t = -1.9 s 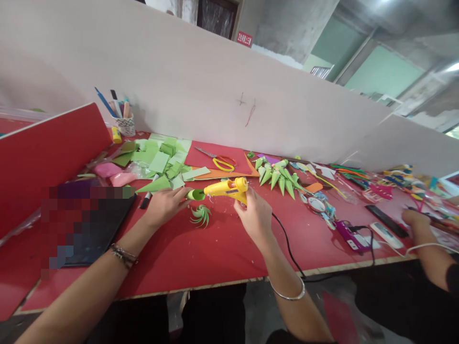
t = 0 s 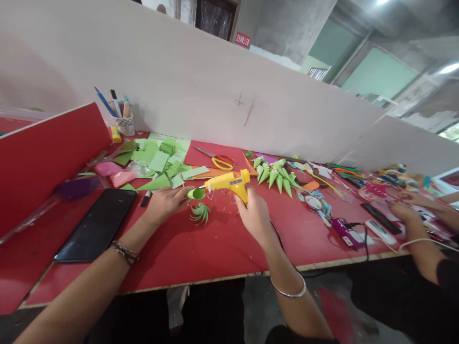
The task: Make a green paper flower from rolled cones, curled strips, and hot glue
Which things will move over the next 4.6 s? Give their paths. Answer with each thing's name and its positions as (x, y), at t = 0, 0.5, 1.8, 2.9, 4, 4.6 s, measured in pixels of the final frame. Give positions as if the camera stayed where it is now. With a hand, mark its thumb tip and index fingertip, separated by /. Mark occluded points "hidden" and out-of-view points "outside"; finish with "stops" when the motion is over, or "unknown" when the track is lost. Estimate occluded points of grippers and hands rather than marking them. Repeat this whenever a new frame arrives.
left hand: (190, 197)/(191, 190) (192, 198)/(190, 189) (191, 198)/(190, 203) (192, 199)/(183, 211) (197, 207)/(191, 219) (200, 211)/(191, 214)
right hand: (238, 196)/(240, 190) (230, 199)/(241, 186) (230, 193)/(240, 183) (225, 195)/(235, 184) (233, 195)/(237, 188) (236, 194)/(239, 185)

